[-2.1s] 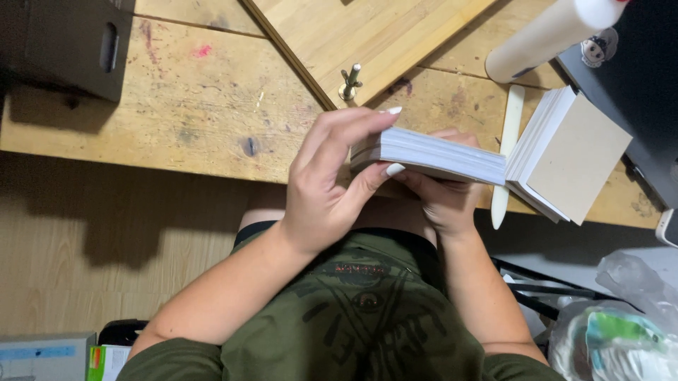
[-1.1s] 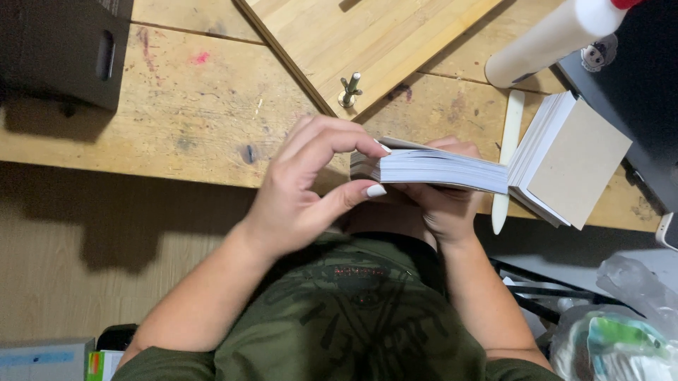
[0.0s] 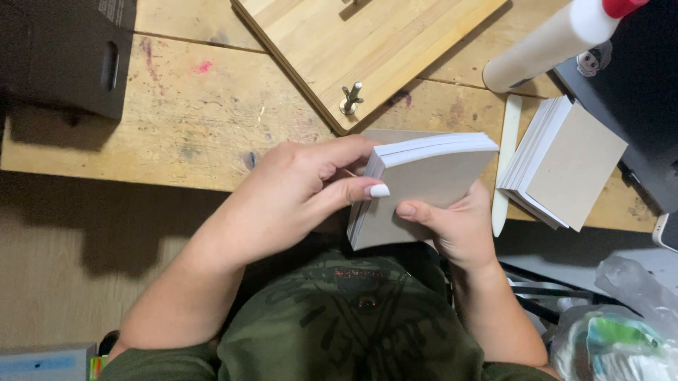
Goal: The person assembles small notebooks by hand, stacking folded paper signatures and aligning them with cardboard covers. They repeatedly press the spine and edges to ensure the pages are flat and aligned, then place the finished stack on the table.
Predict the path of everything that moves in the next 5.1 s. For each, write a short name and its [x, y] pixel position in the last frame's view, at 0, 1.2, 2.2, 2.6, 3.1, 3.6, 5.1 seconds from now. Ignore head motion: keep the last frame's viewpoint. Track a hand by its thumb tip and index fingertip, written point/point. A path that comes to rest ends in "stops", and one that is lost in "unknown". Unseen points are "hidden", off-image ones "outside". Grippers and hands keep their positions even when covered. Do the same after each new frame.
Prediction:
stack of white paper pages: [413, 159] [360, 283] [319, 169] [329, 165] [339, 154] [329, 157] [360, 166]
tan cardboard cover: [424, 196] [393, 269] [443, 157] stops
left hand: [376, 185]/[380, 176] [369, 279]/[370, 232] [282, 206]/[246, 155] [281, 171]/[272, 142] [315, 173]/[299, 127] [312, 170]/[291, 132] [333, 181]/[316, 137]
right hand: [402, 207]/[414, 165] [396, 252]/[385, 252] [381, 227]/[384, 173] [363, 179]/[363, 161] [353, 174]/[378, 142] [341, 178]/[367, 102] [349, 177]/[378, 157]

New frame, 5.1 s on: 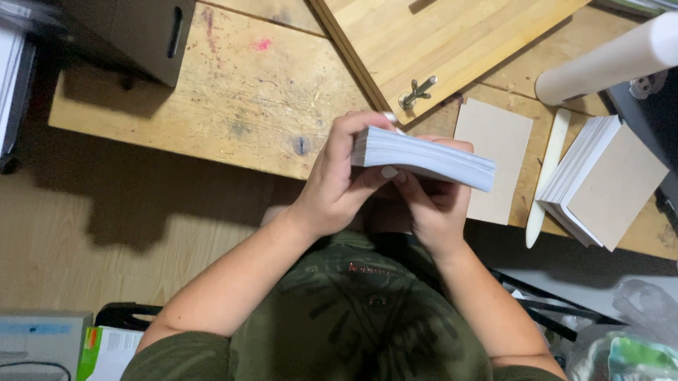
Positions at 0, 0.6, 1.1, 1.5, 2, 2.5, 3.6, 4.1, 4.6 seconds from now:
stack of white paper pages: [422, 159] [421, 154] [386, 151] [359, 151] [367, 145] [407, 168] [408, 211] [397, 243] [403, 204]
left hand: [397, 170]/[387, 123] [387, 158]/[355, 89] [343, 150]/[344, 126] [325, 146]/[339, 139] [337, 150]/[336, 125] [371, 174]/[378, 135] [396, 228]/[381, 134] [407, 222]/[408, 157] [387, 228]/[394, 198]
right hand: [402, 169]/[437, 152] [404, 166]/[436, 144] [417, 175]/[423, 148] [407, 166]/[403, 155] [399, 170]/[399, 131] [385, 174]/[407, 152] [409, 231]/[380, 198] [407, 245]/[382, 226] [406, 228]/[387, 191]

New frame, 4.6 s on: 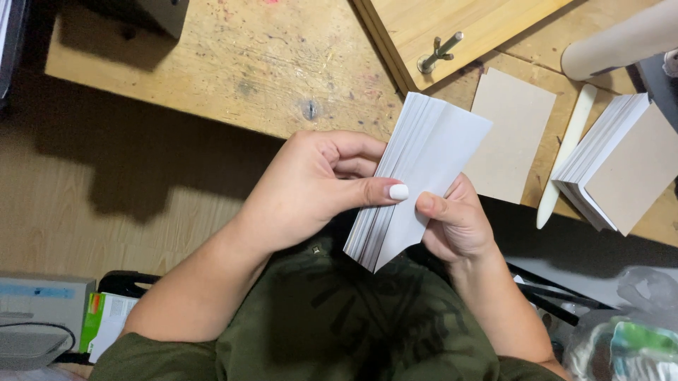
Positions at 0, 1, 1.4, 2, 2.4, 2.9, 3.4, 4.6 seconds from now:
stack of white paper pages: [418, 175] [422, 175] [414, 184] [398, 132] [374, 118] [373, 118] [388, 97] [427, 123]
left hand: [403, 195]/[411, 166] [381, 168]/[403, 149] [390, 171]/[397, 161] [346, 142]/[403, 85] [337, 125]/[367, 101] [334, 126]/[367, 100] [351, 104]/[342, 70] [371, 123]/[375, 90]
right hand: [420, 200]/[400, 163] [421, 198]/[405, 158] [426, 209]/[402, 166] [446, 153]/[442, 129] [421, 131]/[426, 118] [417, 128]/[418, 117] [426, 126]/[431, 76] [392, 137]/[424, 119]

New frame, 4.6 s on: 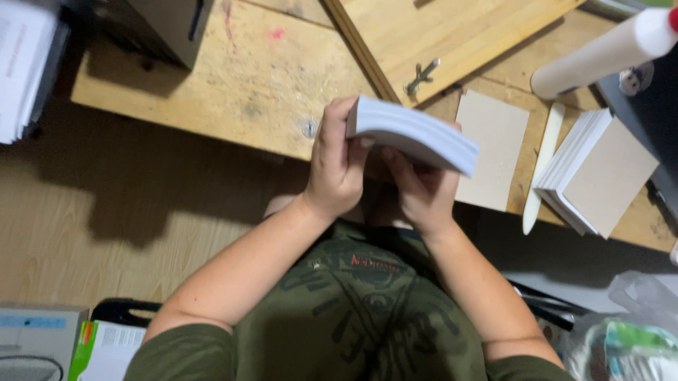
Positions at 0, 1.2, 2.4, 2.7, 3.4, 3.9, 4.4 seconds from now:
stack of white paper pages: [411, 134] [399, 182] [345, 186] [343, 187] [344, 189] [344, 185] [435, 144]
tan cardboard cover: [489, 149] [489, 149] [389, 180] [387, 180] [386, 181] [385, 181] [429, 190]
tan cardboard cover: hidden hidden [472, 158] [472, 158] [472, 158] [472, 158] [513, 150]
left hand: [362, 134]/[365, 106] [370, 214]/[374, 152] [362, 214]/[342, 143] [358, 214]/[338, 141] [355, 216]/[337, 139] [361, 202]/[339, 142] [372, 211]/[374, 165]
right hand: [381, 148]/[409, 132] [404, 202]/[411, 174] [395, 239]/[382, 221] [393, 240]/[377, 222] [390, 238]/[379, 221] [395, 249]/[386, 221] [557, 196]/[543, 172]

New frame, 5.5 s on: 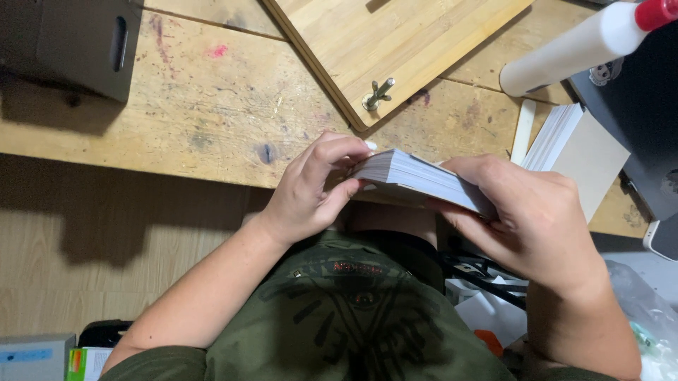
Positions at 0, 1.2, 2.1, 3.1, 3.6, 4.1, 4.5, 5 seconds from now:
stack of white paper pages: [418, 176] [419, 173] [434, 170] [441, 180] [434, 184] [399, 161] [350, 182] [351, 184]
tan cardboard cover: [413, 197] [411, 193] [426, 189] [440, 198] [434, 200] [398, 181] [351, 195] [354, 196]
tan cardboard cover: [434, 166] hidden hidden [459, 166] [454, 168] [444, 153] [347, 164] [348, 166]
left hand: [357, 180]/[360, 148] [354, 178]/[371, 151] [356, 177]/[375, 148] [380, 169]/[393, 131] [387, 180]/[405, 161] [345, 162]/[358, 136] [311, 165]/[327, 155] [303, 169]/[324, 158]
right hand: [448, 206]/[452, 172] [427, 206]/[456, 137] [407, 192]/[424, 173] [396, 187]/[391, 195] [407, 192]/[410, 170] [442, 184]/[434, 181] [358, 219]/[407, 182] [355, 221]/[406, 184]

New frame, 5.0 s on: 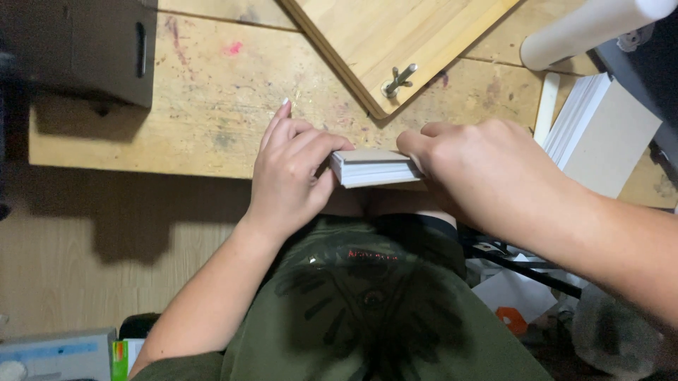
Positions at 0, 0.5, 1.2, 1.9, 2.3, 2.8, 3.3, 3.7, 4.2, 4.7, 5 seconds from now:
stack of white paper pages: [376, 173] [470, 84] [445, 163] [461, 144] [502, 156] [494, 168] [475, 157] [455, 161] [416, 171] [434, 169] [414, 169]
tan cardboard cover: [379, 184] [487, 151] [476, 169] [488, 158] [522, 172] [516, 180] [500, 176] [495, 178] [419, 184] [437, 185] [412, 183]
tan cardboard cover: [373, 156] hidden hidden hidden hidden hidden hidden hidden [416, 157] [436, 153] [413, 151]
left hand: [327, 161]/[347, 148] [390, 180]/[383, 138] [436, 216]/[427, 167] [449, 248]/[435, 168] [457, 251]/[456, 195] [440, 232]/[445, 201] [423, 218]/[429, 196] [418, 216]/[423, 199] [360, 168]/[387, 148] [352, 164]/[382, 147] [352, 167]/[381, 149]
right hand: [383, 209]/[431, 169] [460, 196]/[465, 125] [464, 208]/[434, 167] [470, 193]/[449, 159] [482, 206]/[459, 186] [474, 216]/[457, 190] [473, 211]/[462, 167] [474, 215]/[478, 157] [468, 179]/[472, 171] [480, 187]/[511, 164] [451, 189]/[441, 167]

